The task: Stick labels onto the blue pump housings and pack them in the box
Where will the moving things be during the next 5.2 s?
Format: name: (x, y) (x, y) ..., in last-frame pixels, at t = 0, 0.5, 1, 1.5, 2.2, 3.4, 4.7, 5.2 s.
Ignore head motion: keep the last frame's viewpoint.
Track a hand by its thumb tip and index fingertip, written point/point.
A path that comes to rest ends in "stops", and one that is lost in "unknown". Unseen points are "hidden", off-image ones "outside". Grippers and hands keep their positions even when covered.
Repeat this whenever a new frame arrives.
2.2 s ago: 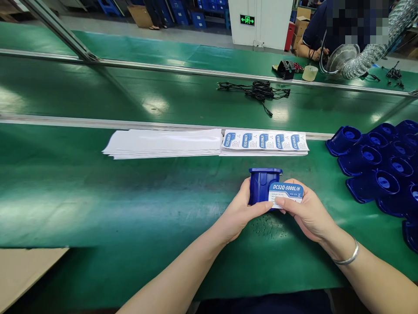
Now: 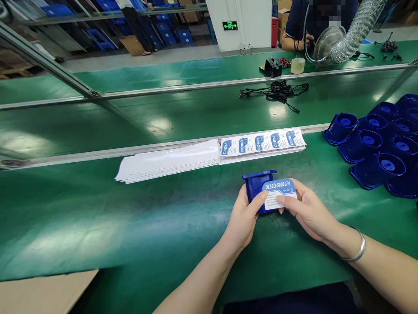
blue pump housing: (259, 190) (260, 186) (261, 199) (263, 196) (262, 197) (268, 204) (280, 213) (284, 212)
blue and white product label: (280, 193) (279, 189) (276, 205) (282, 204) (280, 203) (277, 213) (278, 218) (281, 218)
left hand: (267, 190)/(264, 183) (267, 195)/(263, 178) (260, 189)/(263, 181) (278, 223)/(268, 180) (278, 220)/(268, 181) (271, 217)/(266, 186) (270, 194)/(295, 208) (274, 204)/(288, 202)
right hand: (276, 198)/(277, 193) (286, 188)/(282, 183) (271, 220)/(269, 173) (274, 223)/(273, 169) (273, 219)/(276, 166) (287, 194)/(305, 211) (295, 193)/(273, 177) (293, 192)/(288, 175)

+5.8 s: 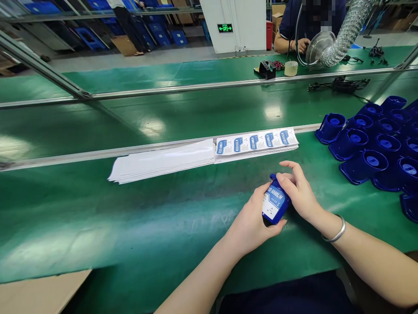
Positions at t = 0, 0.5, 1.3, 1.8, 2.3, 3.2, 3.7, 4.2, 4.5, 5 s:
blue pump housing: (275, 200) (271, 206) (270, 200) (267, 205) (267, 208) (263, 207) (263, 213) (266, 210) (269, 204) (267, 208)
blue and white product label: (272, 202) (266, 211) (263, 205) (262, 211) (264, 216) (257, 214) (255, 223) (257, 215) (261, 212) (263, 211)
left hand: (286, 222)/(275, 184) (264, 187)/(270, 189) (280, 208)/(273, 187) (264, 187)/(268, 188) (273, 194)/(271, 191) (263, 188)/(268, 190) (265, 190)/(267, 196) (274, 201)/(273, 195) (282, 210)/(274, 192) (281, 204)/(275, 192)
right hand: (276, 176)/(280, 167) (277, 200)/(274, 177) (282, 191)/(274, 176) (278, 202)/(270, 179) (277, 199)/(267, 182) (277, 203)/(266, 182) (273, 206)/(261, 189) (276, 200)/(264, 186) (272, 194)/(263, 184) (268, 187)/(262, 182)

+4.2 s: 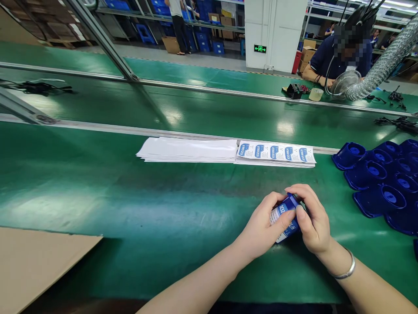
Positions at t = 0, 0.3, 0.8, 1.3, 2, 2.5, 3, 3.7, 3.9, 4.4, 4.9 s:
blue pump housing: (287, 217) (288, 213) (283, 217) (293, 213) (295, 201) (272, 196) (142, 187) (114, 184) stops
blue and white product label: (282, 219) (283, 218) (279, 217) (287, 214) (288, 203) hidden hidden (126, 177) stops
sheet of labels: (276, 153) (276, 153) (276, 153) (276, 153) (276, 153) (276, 153) (276, 153) (276, 154) (273, 153) (273, 153) (284, 203)
blue and white product label: (246, 150) (246, 150) (246, 150) (246, 150) (246, 150) (246, 150) (246, 150) (242, 151) (240, 151) (245, 168) (252, 190)
left hand: (294, 211)/(291, 205) (296, 223)/(290, 204) (299, 216)/(290, 203) (299, 246)/(297, 199) (296, 227)/(287, 185) (282, 205)/(273, 180) (159, 172)/(129, 158) (273, 166)/(276, 157) (270, 166)/(270, 159) (271, 167)/(267, 169) (266, 206)/(264, 174)
right hand: (296, 210)/(287, 194) (292, 204)/(284, 192) (288, 196)/(281, 191) (300, 185)/(291, 187) (317, 185)/(303, 178) (314, 184)/(303, 174) (299, 186)/(290, 185) (287, 191)/(282, 195) (286, 189)/(282, 196) (305, 190)/(300, 192) (287, 205)/(292, 183)

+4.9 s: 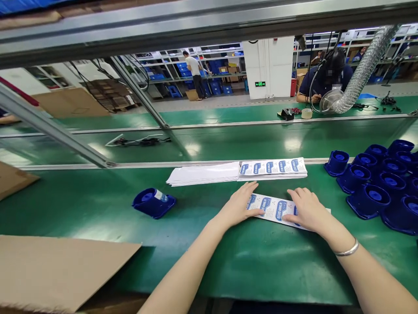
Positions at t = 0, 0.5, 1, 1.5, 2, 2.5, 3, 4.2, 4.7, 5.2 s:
sheet of labels: (282, 211) (273, 202) (263, 252) (256, 253) (257, 249) (252, 249) (249, 246) (251, 239) (256, 232) (258, 231)
left hand: (265, 214)/(261, 187) (241, 212)/(249, 209) (243, 278)/(248, 278) (249, 265)/(247, 275) (247, 263)/(245, 275) (241, 256)/(239, 265) (235, 257)/(235, 266) (235, 249)/(235, 259) (235, 247)/(235, 254) (238, 245)/(234, 252)
right hand: (284, 213)/(287, 192) (286, 199)/(282, 197) (288, 268)/(278, 265) (267, 261)/(270, 267) (268, 259)/(271, 268) (267, 261)/(270, 263) (272, 252)/(278, 259) (296, 246)/(300, 254) (311, 245)/(314, 250) (312, 242)/(315, 248)

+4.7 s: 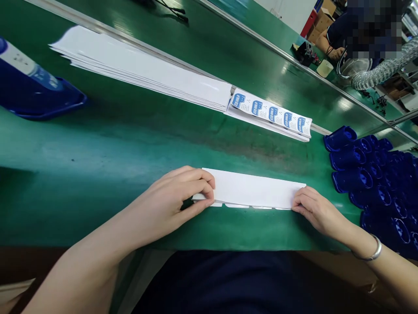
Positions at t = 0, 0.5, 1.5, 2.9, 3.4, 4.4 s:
sheet of labels: (252, 189) (253, 191) (254, 188) (258, 186) (257, 182) (272, 180)
left hand: (214, 201)/(208, 206) (217, 198)/(206, 204) (222, 190)/(209, 200) (222, 174)/(207, 180) (224, 166)/(207, 174) (227, 166)/(222, 120)
right hand: (296, 208)/(296, 213) (297, 206)/(298, 211) (299, 196)/(301, 202) (299, 188)/(304, 193) (294, 184)/(302, 189) (292, 149)/(286, 140)

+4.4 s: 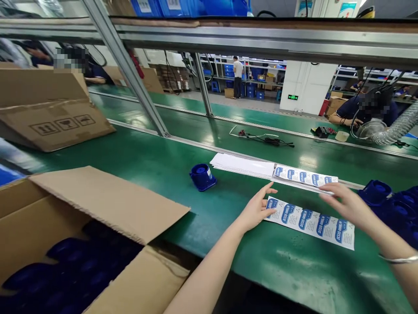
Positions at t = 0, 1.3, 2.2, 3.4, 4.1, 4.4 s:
sheet of labels: (308, 222) (316, 198) (310, 191) stops
blue and white product label: (273, 208) (376, 163) (388, 161) (328, 204) hidden hidden
blue pump housing: (374, 193) (373, 190) (353, 182) (300, 203) (310, 208) (310, 206)
left hand: (278, 211)/(273, 182) (282, 198)/(284, 182) (279, 195)/(282, 180) (297, 185)/(308, 190) (311, 197)/(319, 199) (313, 198)/(315, 198)
right hand: (321, 198)/(317, 192) (366, 184)/(383, 165) (352, 185)/(388, 171) (334, 207)/(338, 204) unknown

